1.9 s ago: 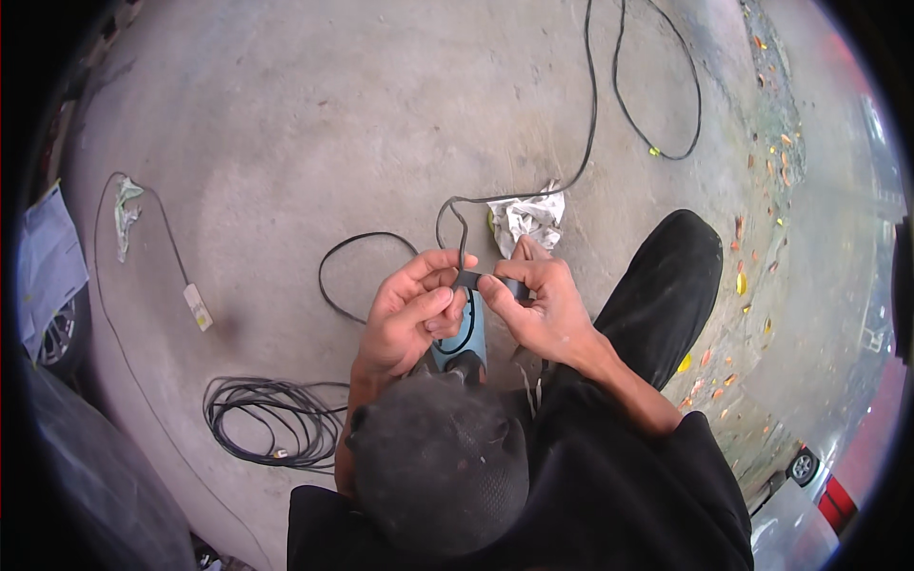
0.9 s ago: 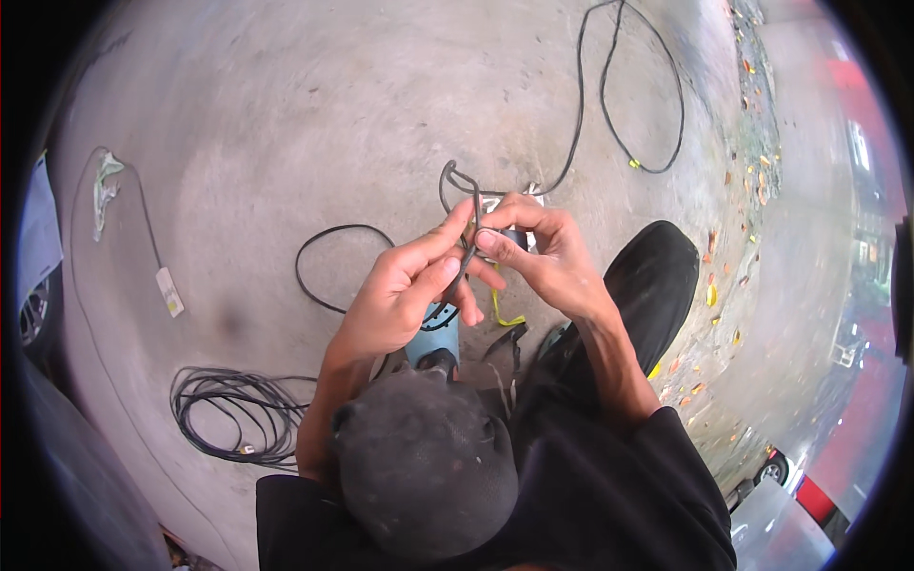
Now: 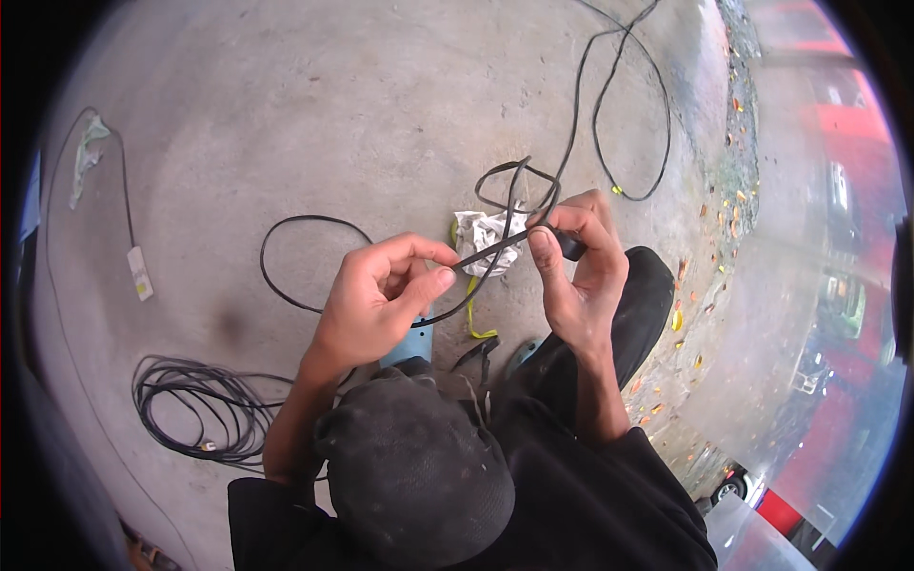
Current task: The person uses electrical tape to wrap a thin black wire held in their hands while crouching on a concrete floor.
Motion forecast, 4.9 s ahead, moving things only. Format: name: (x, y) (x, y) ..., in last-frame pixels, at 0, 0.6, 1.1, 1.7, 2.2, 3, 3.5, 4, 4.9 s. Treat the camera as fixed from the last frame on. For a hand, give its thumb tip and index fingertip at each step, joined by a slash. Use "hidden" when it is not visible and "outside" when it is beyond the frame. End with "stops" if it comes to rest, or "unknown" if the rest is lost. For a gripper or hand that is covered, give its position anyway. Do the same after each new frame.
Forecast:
black electrical tape roll: (566, 243) (505, 251) (545, 228) (493, 253) (481, 257) (466, 239) (472, 219) (462, 209) (496, 262)
thin black wire: (497, 257) (467, 245) (461, 235) (451, 228) (445, 236) (449, 254) (490, 224) (455, 194) (452, 235)
left hand: (448, 267)/(437, 275) (453, 249)/(442, 258) (416, 287)/(403, 280) (441, 239)/(436, 232) (422, 235)/(424, 249) (437, 258)/(449, 287) (472, 258)/(484, 231) (469, 257)/(468, 225) (446, 261)/(451, 250)
right hand: (519, 237)/(537, 231) (481, 239)/(490, 227) (515, 210)/(523, 207) (460, 236)/(462, 224) (455, 245)/(455, 234) (450, 253)/(453, 231) (477, 246)/(476, 226) (461, 220)/(477, 211) (462, 256)/(477, 268)

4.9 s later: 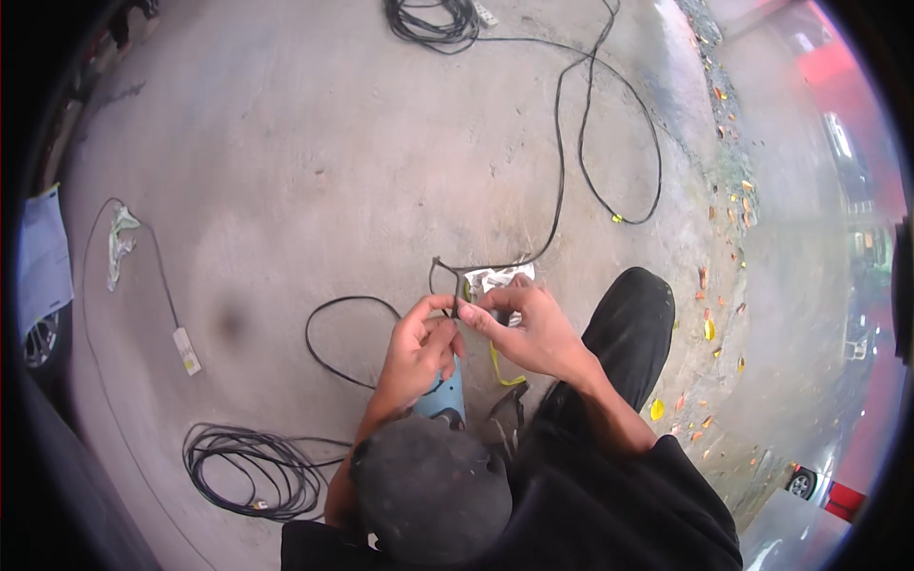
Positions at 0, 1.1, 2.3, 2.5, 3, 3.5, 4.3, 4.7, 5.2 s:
black electrical tape roll: (497, 313) (474, 333) (478, 295) (476, 295) (462, 294) (454, 294) (502, 337) (499, 336) (485, 341)
thin black wire: (457, 295) (432, 303) (468, 300) (463, 296) (462, 280) (442, 305) (462, 316) (461, 319) (448, 309)
left hand: (455, 319)/(460, 309) (431, 297)/(435, 307) (466, 319)/(460, 313) (459, 316)/(453, 307) (468, 329)/(460, 322) (457, 322)/(443, 329) (450, 334)/(461, 311) (444, 325)/(465, 317) (444, 312)/(452, 326)
right hand: (464, 312)/(484, 321) (450, 327)/(465, 333) (482, 317)/(484, 301) (476, 314)/(474, 297) (461, 305)/(466, 306) (461, 305)/(462, 304) (473, 335)/(478, 329) (470, 335)/(478, 332) (457, 340)/(481, 346)

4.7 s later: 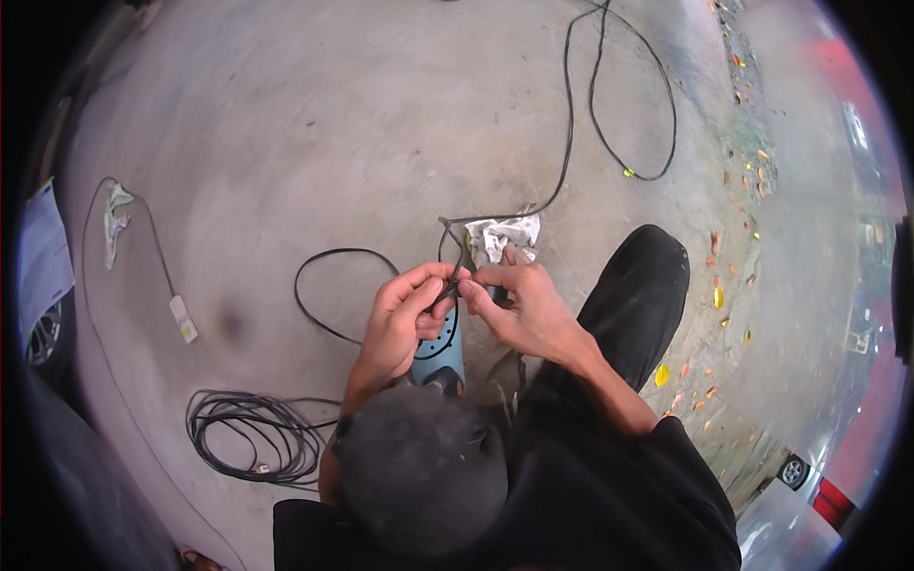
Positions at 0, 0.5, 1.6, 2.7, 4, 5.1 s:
black electrical tape roll: (497, 293) (482, 298) (500, 306) (465, 261) (453, 241) (488, 306)
thin black wire: (456, 274) (441, 262) (454, 281) (465, 288) (443, 288) (452, 269)
left hand: (437, 280)/(461, 271) (438, 266)/(445, 282) (439, 304)/(453, 275) (451, 300)/(456, 328) (462, 298)/(453, 259) (445, 273)/(452, 270)
right hand: (465, 291)/(474, 288) (451, 297)/(477, 303) (463, 300)/(479, 308) (466, 288)/(471, 280) (439, 258)/(456, 238) (461, 295)/(481, 302)

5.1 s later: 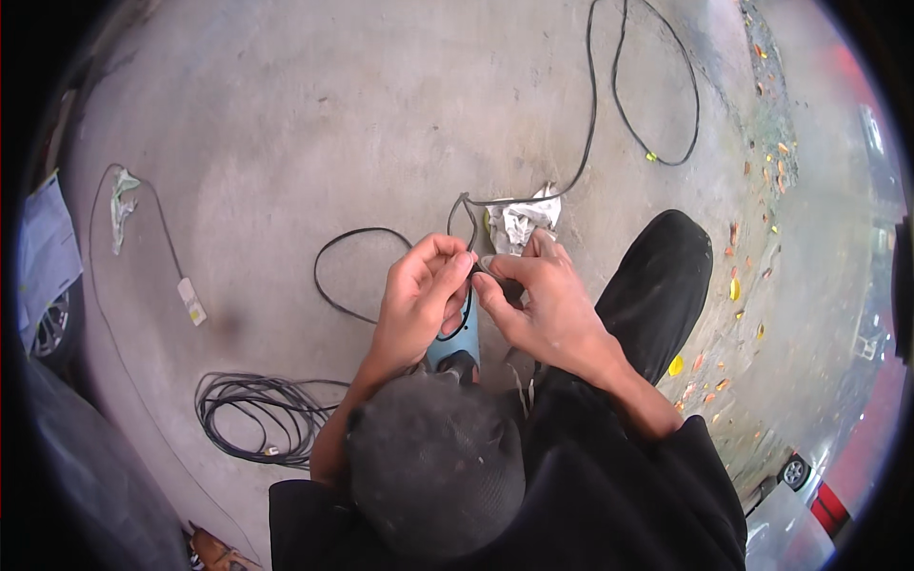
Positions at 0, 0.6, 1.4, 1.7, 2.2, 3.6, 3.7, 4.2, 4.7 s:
black electrical tape roll: (510, 291) (496, 317) (526, 285) (520, 273) (491, 243) (500, 232) (493, 232) (521, 275) (524, 291)
thin black wire: (473, 251) (445, 257) (484, 261) (491, 270) (486, 270) (495, 274) (495, 276) (495, 255) (488, 256)
left hand: (466, 256)/(473, 253) (432, 255)/(440, 272) (464, 277)/(487, 243) (476, 282)/(502, 250) (475, 277)/(472, 249) (493, 276)/(484, 221) (497, 278)/(481, 222) (480, 271)/(489, 262) (488, 266)/(491, 269)
right hand: (482, 279)/(503, 287) (465, 304)/(498, 323) (499, 283)/(513, 285) (495, 275)/(498, 262) (490, 263)/(498, 255) (521, 221)/(512, 226) (489, 235)/(497, 242) (524, 282)/(536, 291) (493, 283)/(518, 285)

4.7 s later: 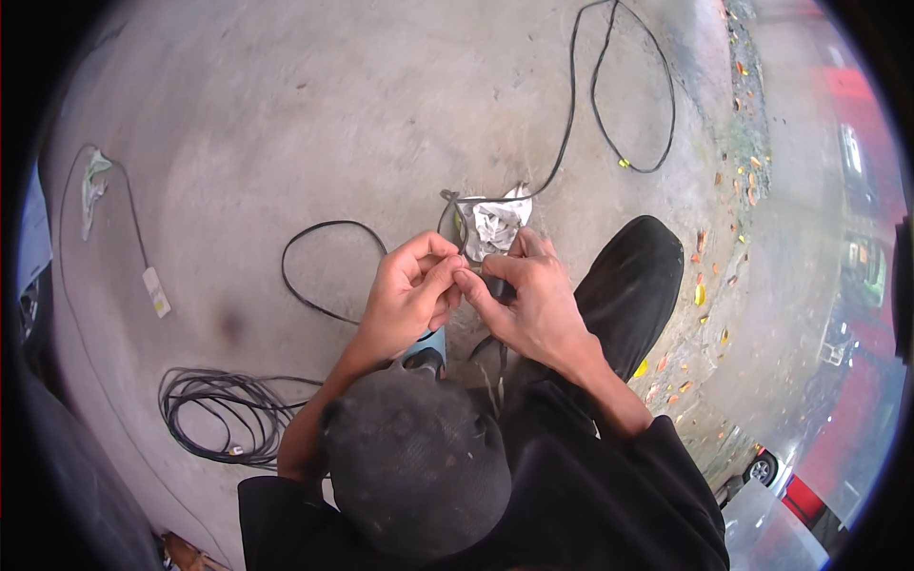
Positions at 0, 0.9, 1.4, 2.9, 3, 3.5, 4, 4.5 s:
black electrical tape roll: (498, 287) (520, 291) (505, 292) (464, 250) (462, 247) (468, 235) (447, 253) (514, 274)
thin black wire: (463, 250) (463, 264) (444, 262) (478, 284) (476, 282) (473, 280) (451, 303) (470, 261)
left hand: (463, 260)/(466, 264) (455, 291)/(474, 267) (431, 253)/(436, 255) (477, 296)/(487, 306) (475, 298)/(487, 306) (466, 290)/(489, 285) (461, 282)/(474, 286) (460, 275)/(466, 269)
right hand: (468, 278)/(492, 281) (481, 280)/(507, 293) (472, 290)/(493, 295) (466, 240)/(474, 247) (465, 246)/(475, 251) (452, 249)/(472, 247) (448, 290)/(466, 269) (489, 266)/(498, 282)

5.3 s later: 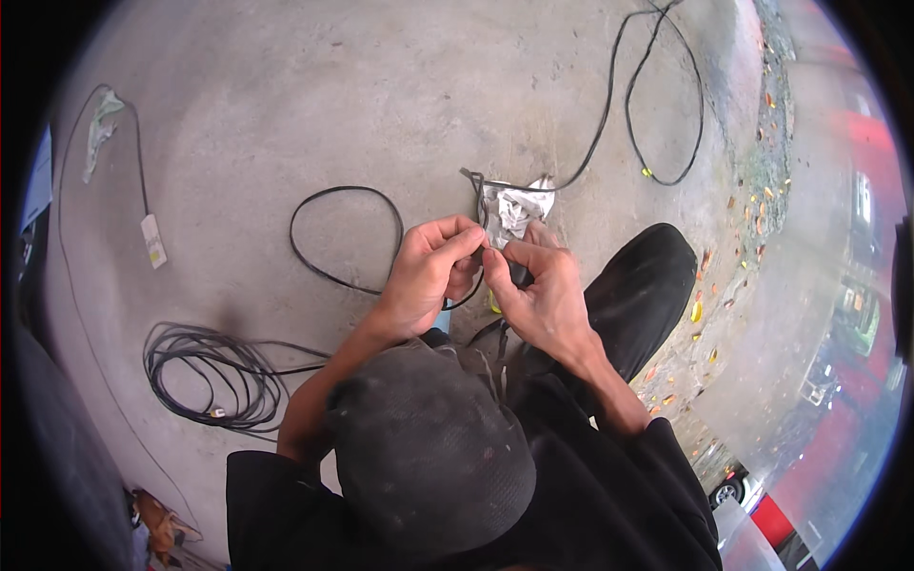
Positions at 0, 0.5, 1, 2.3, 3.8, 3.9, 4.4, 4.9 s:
black electrical tape roll: (518, 270) (521, 280) (534, 295) (531, 228) (521, 246) (526, 251) (515, 276) (497, 283)
thin black wire: (483, 236) (468, 235) (493, 249) (509, 262) (499, 228) (497, 231) (495, 229) (463, 228)
left hand: (478, 227)/(482, 245) (448, 239)/(472, 236) (465, 244)/(469, 244) (489, 261)/(505, 287) (484, 255)/(486, 241) (483, 254)/(492, 242) (492, 233)/(493, 237) (455, 224)/(459, 239)
right hand: (487, 258)/(503, 265) (485, 267)/(500, 281) (498, 280)/(520, 300) (506, 256)/(535, 238) (520, 265)/(516, 252) (529, 265)/(527, 270) (491, 273)/(504, 262) (473, 275)/(485, 279)

